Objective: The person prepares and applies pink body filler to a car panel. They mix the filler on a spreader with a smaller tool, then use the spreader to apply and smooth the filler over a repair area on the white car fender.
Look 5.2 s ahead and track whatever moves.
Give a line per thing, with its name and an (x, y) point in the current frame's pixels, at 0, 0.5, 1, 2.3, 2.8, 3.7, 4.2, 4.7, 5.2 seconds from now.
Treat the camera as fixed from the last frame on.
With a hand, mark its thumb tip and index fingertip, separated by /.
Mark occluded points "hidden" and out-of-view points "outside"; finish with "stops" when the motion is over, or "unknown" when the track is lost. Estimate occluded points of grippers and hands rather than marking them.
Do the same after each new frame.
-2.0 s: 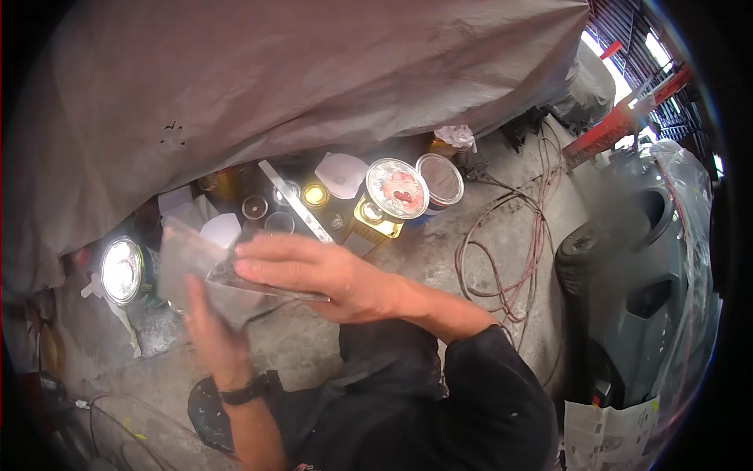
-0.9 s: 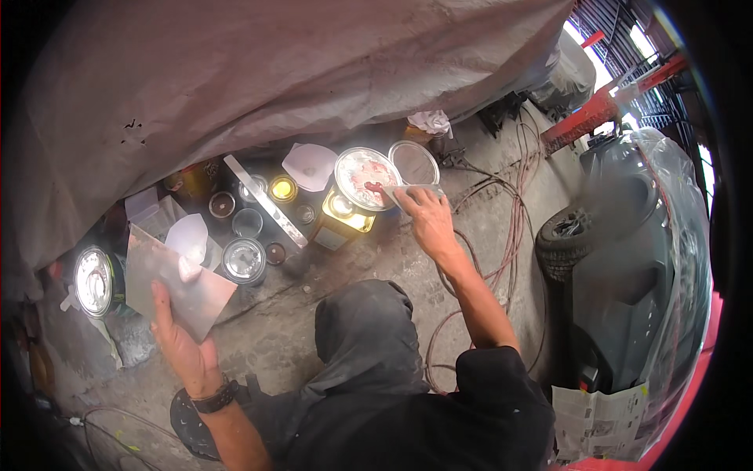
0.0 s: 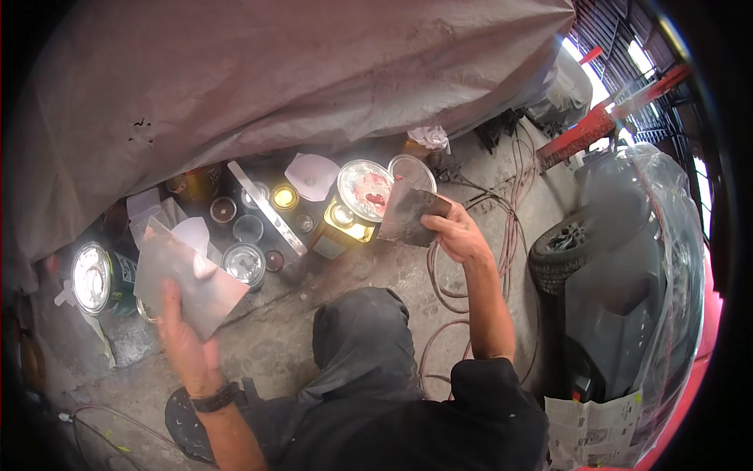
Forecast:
flat metal filler spreader: (185, 278) (197, 280) (152, 292) (125, 310) (128, 328) (147, 310) (150, 304) (122, 312) (125, 313)
flat metal filler spreader: (413, 214) (266, 245) (210, 247) (205, 300) (195, 253) (181, 301) (210, 292) (175, 360) (232, 276)
left hand: (164, 284)/(170, 265) (180, 285)/(186, 259) (150, 303)/(172, 302) (135, 328)/(124, 295) (118, 337)/(120, 308) (122, 321)/(135, 299) (138, 313)/(144, 308) (145, 317)/(161, 294) (112, 324)/(114, 295)
right hand: (422, 221)/(408, 197) (301, 276)/(255, 261) (241, 290)/(194, 282) (228, 322)/(190, 317) (235, 268)/(178, 261) (215, 330)/(165, 306) (231, 343)/(195, 341) (216, 374)/(176, 384) (249, 296)/(221, 279)

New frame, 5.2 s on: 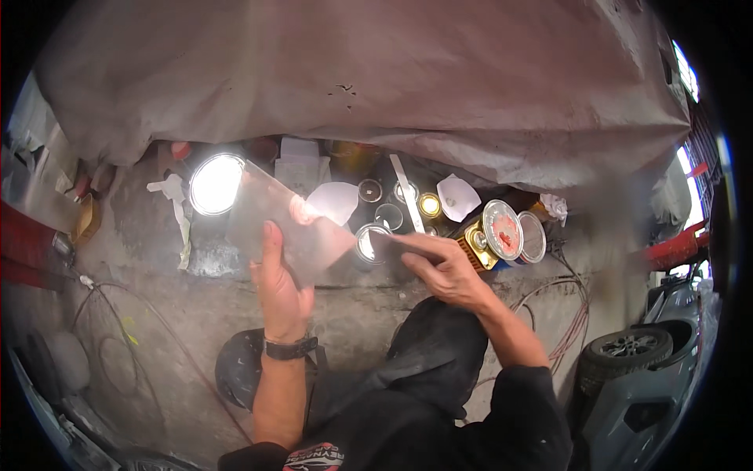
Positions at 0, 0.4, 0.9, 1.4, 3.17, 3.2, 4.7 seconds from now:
flat metal filler spreader: (286, 226) (344, 235) (352, 251) (337, 217) (310, 232) (306, 230) (319, 234)
flat metal filler spreader: (402, 245) (439, 205) (403, 226) (386, 262) (410, 216) (410, 210) (386, 255)
left hand: (271, 227)/(277, 205) (332, 238)/(337, 222) (333, 235)/(349, 228) (331, 225)/(340, 235) (303, 229)/(307, 213) (301, 229)/(305, 213) (313, 233)/(325, 233)
right hand: (408, 267)/(390, 243) (442, 204)/(434, 194) (414, 250)/(390, 219) (396, 290)/(365, 279) (416, 251)/(384, 224) (418, 247)/(388, 217) (401, 292)/(359, 279)

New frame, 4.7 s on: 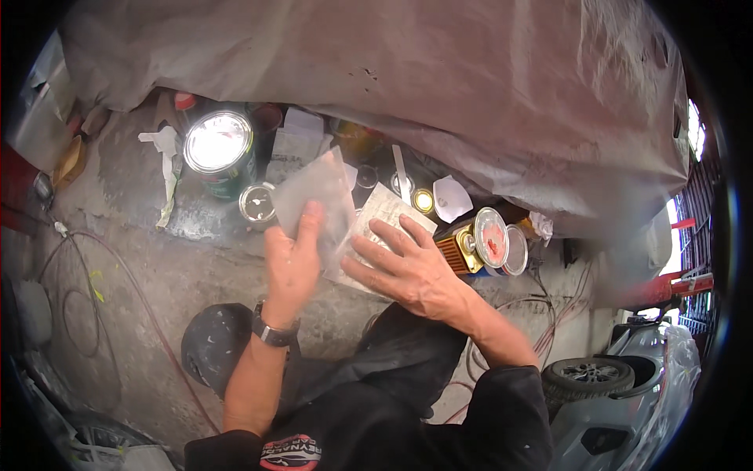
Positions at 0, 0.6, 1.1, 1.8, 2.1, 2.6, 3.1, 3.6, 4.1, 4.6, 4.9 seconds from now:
flat metal filler spreader: (318, 206) (307, 199) (303, 200) (311, 203) (316, 201) (300, 196) (329, 210) (308, 206) (312, 202) (294, 200) (299, 200)
flat metal filler spreader: (381, 239) (391, 207) (384, 212) (417, 198) (382, 217) (402, 216) (401, 209) (378, 239) (372, 214) (403, 199) (388, 200)
left hand: (313, 203)/(322, 207) (293, 195)/(305, 178) (303, 198)/(313, 190) (306, 196)/(314, 182) (313, 202)/(322, 200) (273, 188)/(293, 174) (319, 203)/(330, 189) (308, 203)/(316, 197) (303, 198)/(312, 179) (291, 198)/(303, 193) (296, 198)/(307, 195)
right hand: (390, 278)/(351, 259) (396, 242)/(369, 201) (388, 250)/(368, 212) (420, 229)/(402, 191) (391, 260)/(348, 235) (407, 249)/(388, 207) (413, 236)/(392, 192) (377, 281)/(345, 256) (388, 249)/(361, 211) (390, 238)/(373, 199) (387, 241)/(368, 203)

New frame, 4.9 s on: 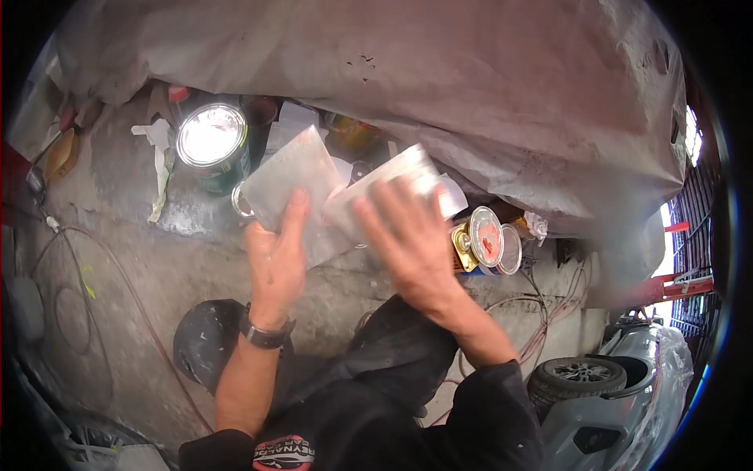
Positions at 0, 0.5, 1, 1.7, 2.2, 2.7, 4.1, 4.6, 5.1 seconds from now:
flat metal filler spreader: (298, 195) (309, 195) (303, 194) (299, 197) (296, 194) (304, 194) (297, 192) (284, 202) (270, 237)
flat metal filler spreader: (388, 198) (375, 203) (379, 201) (372, 206) (397, 198) (384, 218) (361, 206) (366, 168) (337, 192)
left hand: (294, 194)/(305, 191) (299, 192)/(309, 181) (314, 200)/(319, 196) (290, 190)/(296, 172) (294, 193)/(304, 183) (291, 188)/(303, 177) (296, 191)/(306, 172) (267, 195)/(281, 186) (257, 214)/(282, 210)
right hand: (386, 239)/(368, 200) (394, 238)/(362, 194) (386, 244)/(350, 211) (390, 242)/(356, 200) (387, 236)/(364, 201) (400, 236)/(367, 203) (367, 242)/(347, 216) (375, 205)/(343, 187) (397, 222)/(317, 165)

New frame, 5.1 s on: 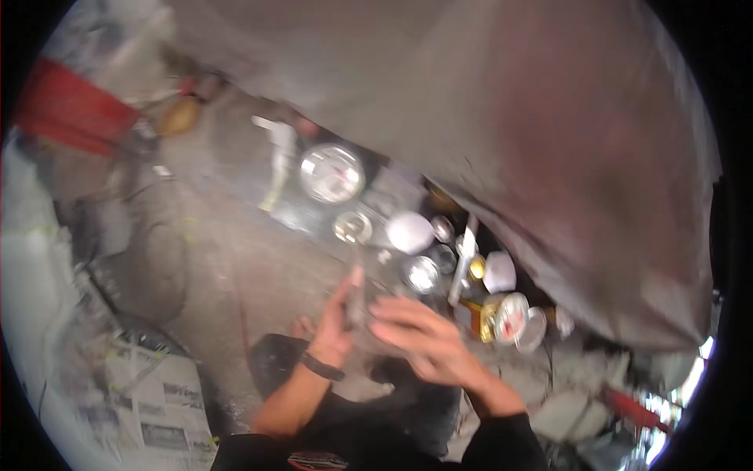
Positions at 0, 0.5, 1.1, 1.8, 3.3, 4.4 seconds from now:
flat metal filler spreader: (356, 294) outside hidden hidden hidden hidden
flat metal filler spreader: (391, 323) outside hidden hidden hidden hidden
right hand: (414, 337)/(384, 321) outside unknown

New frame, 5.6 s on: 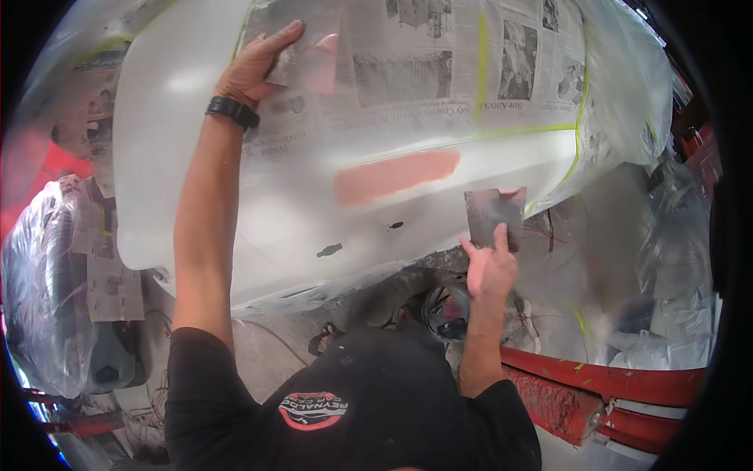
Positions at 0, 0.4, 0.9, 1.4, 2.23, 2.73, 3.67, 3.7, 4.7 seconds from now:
flat metal filler spreader: (296, 47) (307, 73) (307, 88) (298, 89) (307, 92) stops
flat metal filler spreader: (494, 217) (399, 205) (373, 195) (370, 199) (372, 193) (373, 193) (376, 194) (375, 193) (397, 207)
right hand: (496, 226)/(500, 209) (395, 236)/(373, 199) (368, 222)/(349, 188) (364, 227)/(348, 192) (359, 218)/(347, 186) (358, 223)/(346, 184) (355, 223)/(350, 186) (354, 222)/(349, 185) (371, 232)/(368, 198)

